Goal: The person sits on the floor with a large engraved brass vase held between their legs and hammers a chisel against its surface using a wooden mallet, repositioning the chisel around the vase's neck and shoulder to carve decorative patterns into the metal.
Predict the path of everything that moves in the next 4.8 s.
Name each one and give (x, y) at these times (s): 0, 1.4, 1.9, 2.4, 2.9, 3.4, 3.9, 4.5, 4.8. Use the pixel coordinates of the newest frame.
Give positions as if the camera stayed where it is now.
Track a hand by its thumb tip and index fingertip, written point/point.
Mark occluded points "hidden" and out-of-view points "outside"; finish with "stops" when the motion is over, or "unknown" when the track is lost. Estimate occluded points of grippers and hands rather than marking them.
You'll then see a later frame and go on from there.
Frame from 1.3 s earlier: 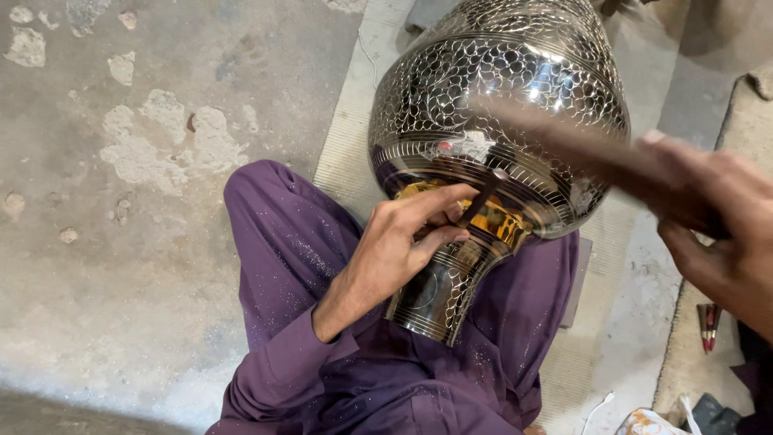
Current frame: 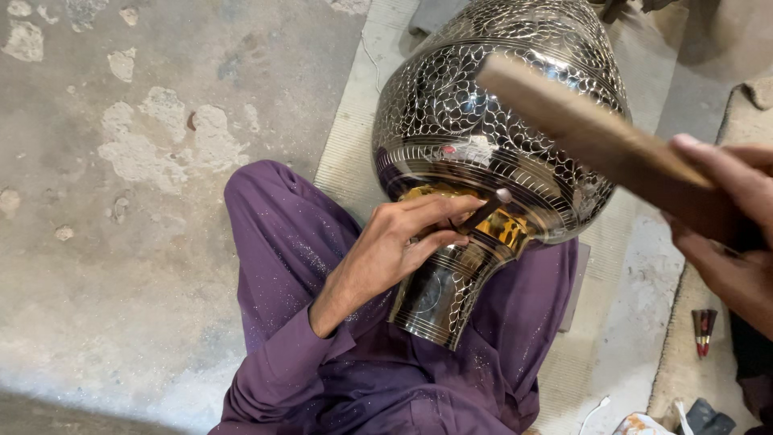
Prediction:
small dark metal chisel: (484, 211) (461, 200) (475, 211) (468, 204) (457, 198) (452, 195) (321, 137) (379, 88) (367, 71)
wooden stick mallet: (616, 151) (624, 102) (604, 159) (668, 169) (662, 154) (630, 168) (748, 131) (665, 189) (630, 211)
left hand: (463, 240)/(481, 200) (457, 238)/(457, 187) (456, 240)/(467, 199) (455, 238)/(461, 193) (455, 237)/(454, 188) (449, 239)/(446, 191) (364, 145)/(338, 121) (383, 56)/(420, 61) (366, 33)/(391, 65)
right hand: (675, 227)/(687, 150) (658, 200)/(685, 120) (692, 217)/(677, 146) (660, 213)/(654, 149) (661, 205)/(656, 128) (675, 220)/(642, 161) (666, 234)/(681, 195) (621, 246)/(623, 210) (595, 246)/(595, 217)

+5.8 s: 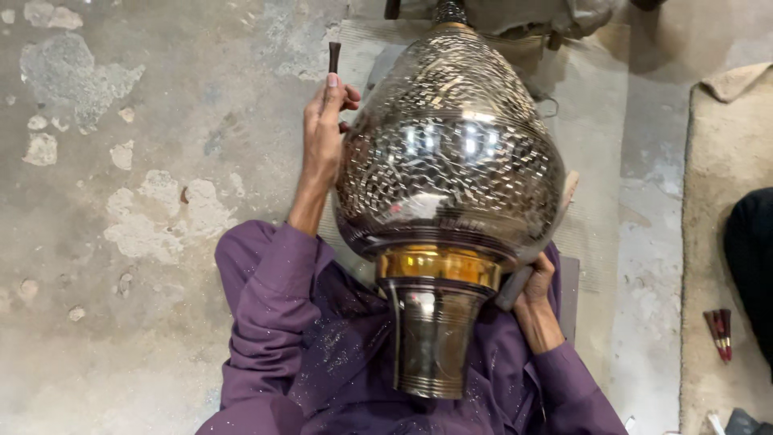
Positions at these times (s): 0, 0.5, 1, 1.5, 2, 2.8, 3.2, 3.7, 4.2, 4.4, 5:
small dark metal chisel: (333, 69) (328, 92) (332, 88) (319, 106) (424, 239) (489, 261) (491, 258) (483, 259) (474, 253) stops
wooden stick mallet: (537, 242) (573, 228) (567, 231) (571, 236) (567, 273) (567, 233) (545, 231) (585, 219) (591, 219) (627, 178) (543, 226)
left hand: (330, 50)/(367, 79) (316, 59)/(360, 76) (333, 51)/(372, 88) (314, 84)/(348, 111) (435, 272)/(421, 226) (464, 289)/(492, 244) (462, 289)/(491, 244) (459, 285)/(481, 241) (456, 282)/(471, 237) (460, 281)/(473, 237) (457, 289)/(465, 240)
right hand: (527, 230)/(515, 222) (535, 242)/(532, 241) (530, 249)/(535, 238) (534, 260)/(541, 242) (505, 308)/(517, 311) (549, 299)/(565, 286) (557, 288)/(578, 271) (570, 283)/(589, 269) (574, 275)/(578, 241) (573, 253)/(594, 242) (592, 270)/(604, 250)

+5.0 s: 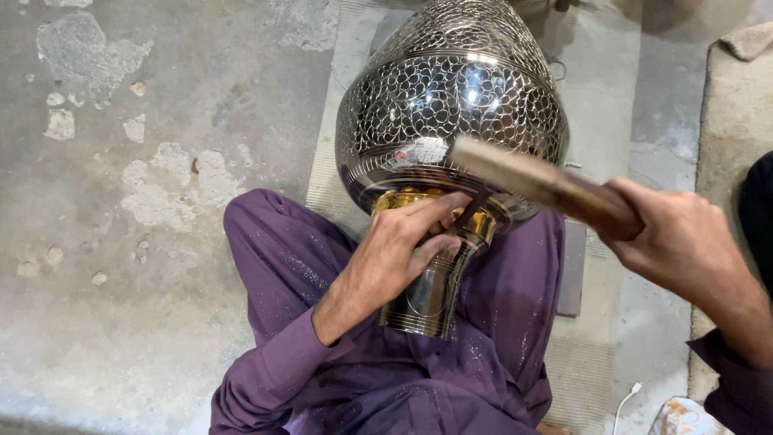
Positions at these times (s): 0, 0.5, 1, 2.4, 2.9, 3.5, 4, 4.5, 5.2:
wooden stick mallet: (547, 187) (630, 170) (606, 163) (570, 200) (560, 183) (618, 153) (626, 136) (562, 155) (560, 168)
left hand: (456, 244)/(464, 195) (459, 244)/(480, 197) (456, 239)/(468, 193) (455, 245)/(477, 200) (454, 237)/(457, 192) (456, 244)/(458, 193) (450, 241)/(466, 197) (450, 238)/(455, 188) (455, 240)/(457, 196)
right hand: (596, 229)/(609, 209) (604, 233)/(621, 213) (587, 233)/(593, 199) (628, 233)/(628, 201) (628, 226)/(626, 198) (614, 204)/(628, 168) (651, 192)/(666, 142) (641, 209)/(615, 141) (638, 207)/(607, 147)

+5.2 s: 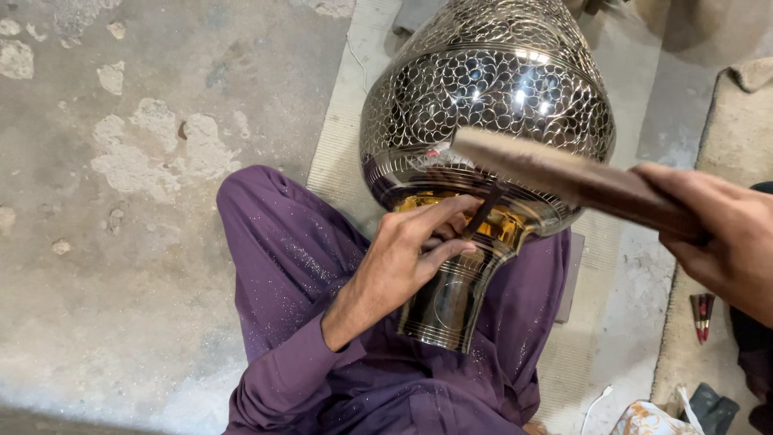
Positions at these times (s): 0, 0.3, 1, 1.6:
wooden stick mallet: (582, 181) (598, 176) (576, 185) (656, 137)
right hand: (655, 230)/(635, 167) (664, 225)/(656, 163) (658, 224)/(633, 165) (665, 202)/(669, 129)

